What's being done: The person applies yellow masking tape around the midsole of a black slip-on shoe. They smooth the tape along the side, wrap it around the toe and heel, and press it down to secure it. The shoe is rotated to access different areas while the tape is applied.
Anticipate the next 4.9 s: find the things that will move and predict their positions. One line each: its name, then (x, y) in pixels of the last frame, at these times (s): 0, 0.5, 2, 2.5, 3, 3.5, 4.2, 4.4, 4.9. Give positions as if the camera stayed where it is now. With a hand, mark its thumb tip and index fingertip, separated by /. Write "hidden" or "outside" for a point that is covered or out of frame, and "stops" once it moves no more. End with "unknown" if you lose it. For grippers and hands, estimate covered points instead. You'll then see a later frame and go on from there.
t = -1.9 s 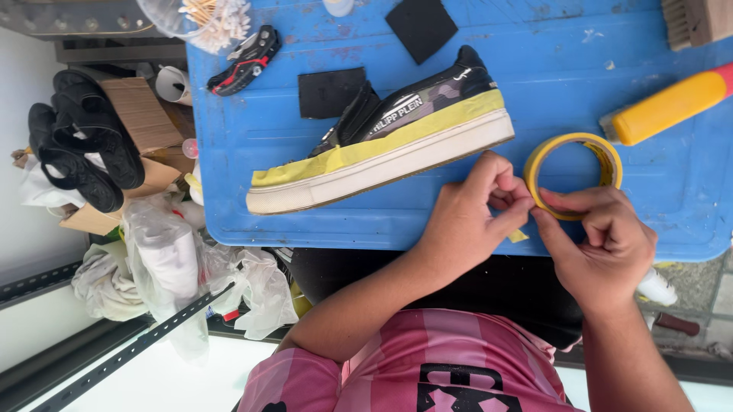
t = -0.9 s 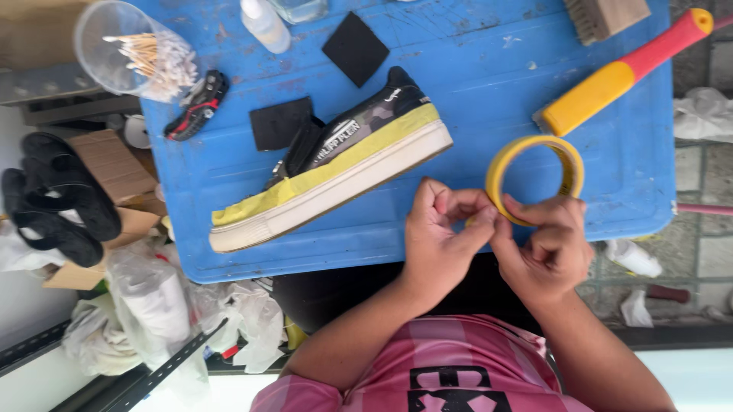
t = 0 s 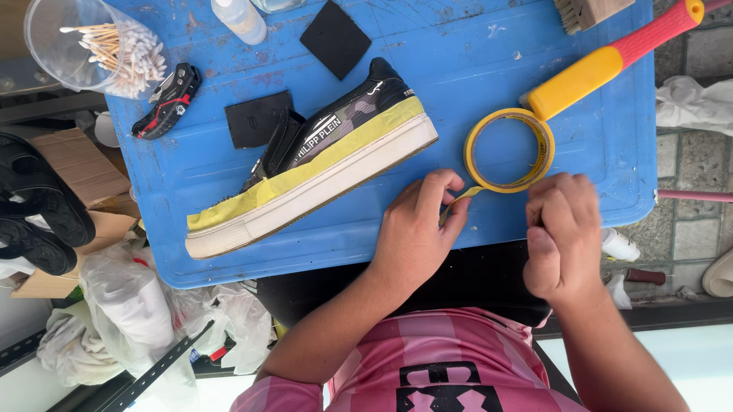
black slip-on shoe with white sole: (318, 166) (318, 166) (318, 166) (318, 166) (318, 166) (315, 189) (311, 191) (317, 189) (320, 187)
roll of yellow masking tape: (508, 151) (508, 151) (491, 148) (486, 159) stops
short strip of yellow tape: (460, 199) (458, 204) (451, 204) (416, 248) (277, 229) (271, 224) (298, 227) (286, 234) (286, 221)
left hand: (465, 203)/(453, 183) (466, 199)/(452, 182) (456, 194)/(438, 191) (425, 247)/(401, 246) (279, 229)/(240, 212) (270, 247)/(224, 215) (312, 289)/(222, 231) (295, 237)/(246, 217) (268, 228)/(256, 224)
right hand: (521, 214)/(532, 218) (484, 205)/(499, 195) (478, 205)/(481, 196) (528, 224)/(516, 219) (321, 240)/(352, 199) (309, 208)/(350, 193) (312, 211)/(352, 195) (312, 211)/(352, 192) (318, 204)/(359, 192)

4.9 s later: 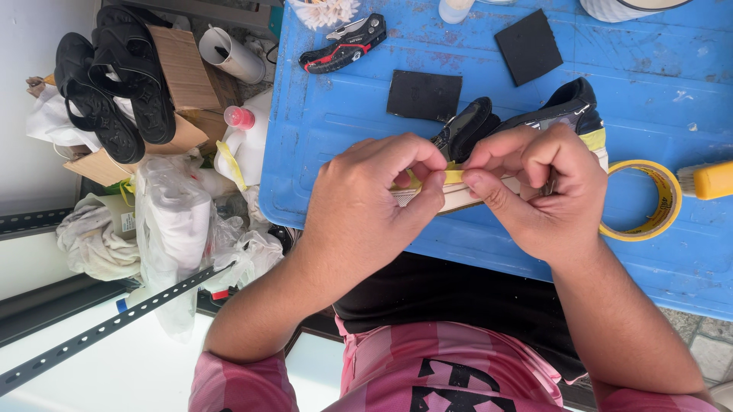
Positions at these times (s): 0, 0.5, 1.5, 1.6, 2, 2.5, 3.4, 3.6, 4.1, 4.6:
black slip-on shoe with white sole: (475, 160) (480, 157) (474, 156) (476, 156) (481, 161) (479, 165) (481, 169) (481, 171) (477, 183) (472, 175)
short strip of yellow tape: (451, 177) (455, 176) (446, 174) (447, 174) (448, 182) (445, 191) (444, 195) (445, 198) (440, 209) (430, 204)
small thin metal tool: (549, 185) (550, 188) (540, 185) (540, 187) (540, 200) (536, 208) (534, 210) (537, 211) (555, 202) hidden
left hand: (444, 177)/(434, 168) (446, 181)/(439, 171) (431, 180)/(428, 165) (431, 180)/(428, 165) (429, 189)/(429, 175) (426, 200)/(427, 189) (429, 205)/(421, 194) (428, 212)/(419, 199) (426, 214)/(430, 188) (400, 202)/(405, 193)
right hand: (475, 174)/(536, 178) (473, 175)/(540, 190) (464, 170)/(529, 187) (464, 170)/(528, 187) (464, 183)/(529, 199) (460, 191)/(525, 208) (460, 195)/(522, 209) (461, 198)/(526, 211) (465, 203)/(551, 210) (455, 195)/(537, 196)

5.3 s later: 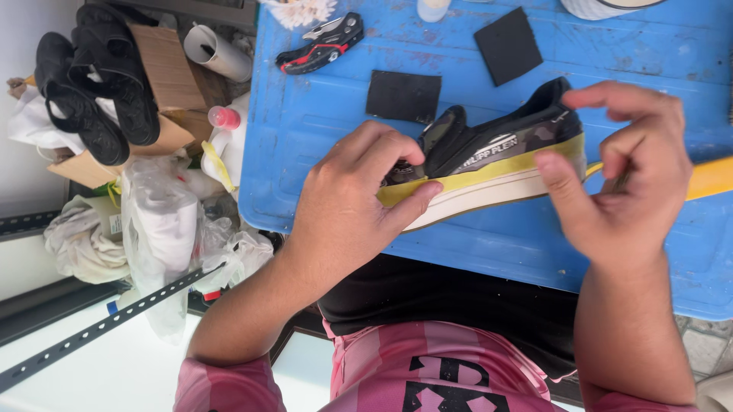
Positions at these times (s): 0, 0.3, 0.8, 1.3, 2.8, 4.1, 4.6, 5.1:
black slip-on shoe with white sole: (464, 166) (494, 163) (476, 157) (465, 150) (447, 155) (455, 155) (451, 156) (448, 153)
short strip of yellow tape: (410, 191) (442, 182) hidden hidden (449, 160) (455, 162) (453, 163) (444, 160)
small thin metal tool: hidden hidden hidden hidden (459, 159) (478, 157) (468, 164) (452, 162)
left hand: (432, 188)/(413, 163) (476, 180)/(460, 127) (487, 163)/(499, 105) (471, 166)/(503, 95) (412, 198)/(430, 148) (425, 205)/(443, 168) (422, 205)/(429, 159) (421, 207)/(416, 167)
right hand: (534, 156)/(606, 172) (556, 169)/(623, 163) (545, 167)/(600, 171) (663, 148)/(640, 183) (479, 163)/(469, 144) (503, 178)/(490, 155) (488, 178)/(479, 159) (470, 177)/(461, 158)

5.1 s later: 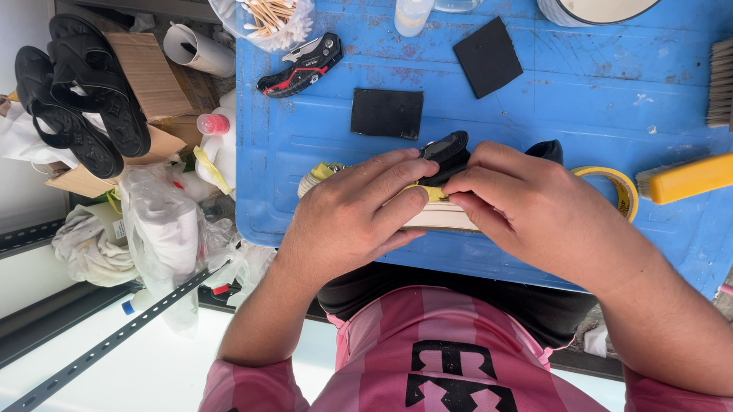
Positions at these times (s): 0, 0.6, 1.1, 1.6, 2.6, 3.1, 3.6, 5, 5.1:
small thin metal tool: (443, 196) (451, 200) (448, 200) (447, 201) (451, 203) (450, 202) (454, 204) stops
left hand: (417, 236)/(409, 204) (418, 237)/(416, 203) (418, 235)/(416, 203) (417, 236)/(418, 204) (417, 237)/(418, 210) (416, 238)/(417, 208) (420, 239)/(416, 207) (422, 232)/(446, 209) (421, 231)/(445, 210)
right hand: (462, 209)/(451, 192) (476, 211)/(462, 196) (472, 212)/(460, 196) (468, 214)/(453, 198) (472, 213)/(463, 202) (473, 210)/(459, 200) (475, 217)/(463, 202) stops

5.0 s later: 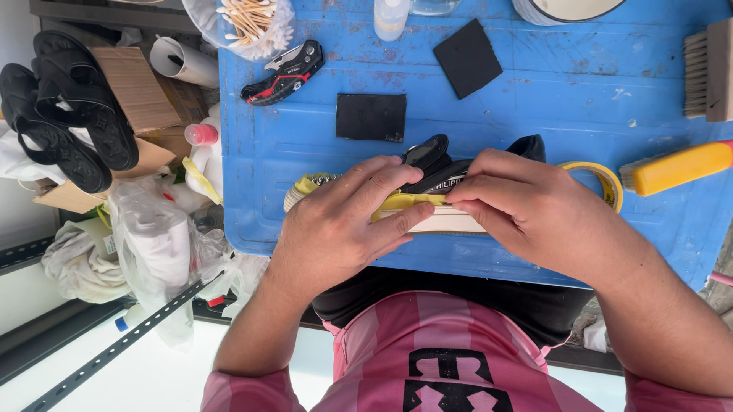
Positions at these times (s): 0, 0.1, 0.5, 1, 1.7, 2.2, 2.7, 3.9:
black slip-on shoe with white sole: (429, 189) (429, 190) (429, 186) (430, 191) (413, 193) (406, 193) (395, 202) (383, 218)
short strip of yellow tape: (419, 199) (418, 200) (418, 196) (429, 202) (402, 205) (390, 204) (381, 212) (405, 227)
small thin metal tool: (444, 203) (445, 205) (450, 200) (447, 204) (424, 206) (407, 208) (400, 215) hidden
left hand: (411, 232)/(433, 209) (410, 232)/(432, 210) (409, 231)/(432, 209) (411, 243)/(413, 207) (384, 213)/(381, 200) (368, 200)/(366, 187) (359, 205)/(353, 188) (351, 222)/(352, 210)
right hand: (467, 211)/(457, 198) (466, 212)/(453, 201) (471, 205)/(461, 195) (466, 211)/(457, 199) (435, 217)/(423, 204) (428, 219)/(415, 206) (419, 213)/(407, 200) (378, 236)/(369, 220)

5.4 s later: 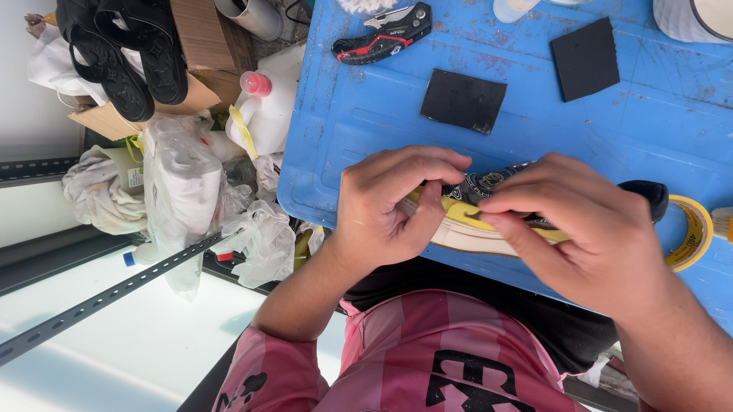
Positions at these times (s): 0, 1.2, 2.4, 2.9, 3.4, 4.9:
black slip-on shoe with white sole: (487, 208) (514, 200) (506, 200) (508, 198) (515, 198) (509, 192)
short strip of yellow tape: (544, 233) (493, 206) (484, 206) (486, 207) (484, 207) (473, 200)
small thin metal tool: (474, 215) (503, 216) (488, 216) (491, 215) hidden hidden
left hand: (430, 182)/(451, 176) (458, 220)/(459, 194) (459, 225)/(460, 199) (460, 227)/(460, 198) (459, 226)/(460, 198) (458, 232)/(459, 194)
right hand: (490, 214)/(493, 202) (517, 217)/(524, 209) (506, 223)/(507, 211) (514, 221)/(511, 212) (507, 233)/(509, 217) (491, 219)/(489, 204)

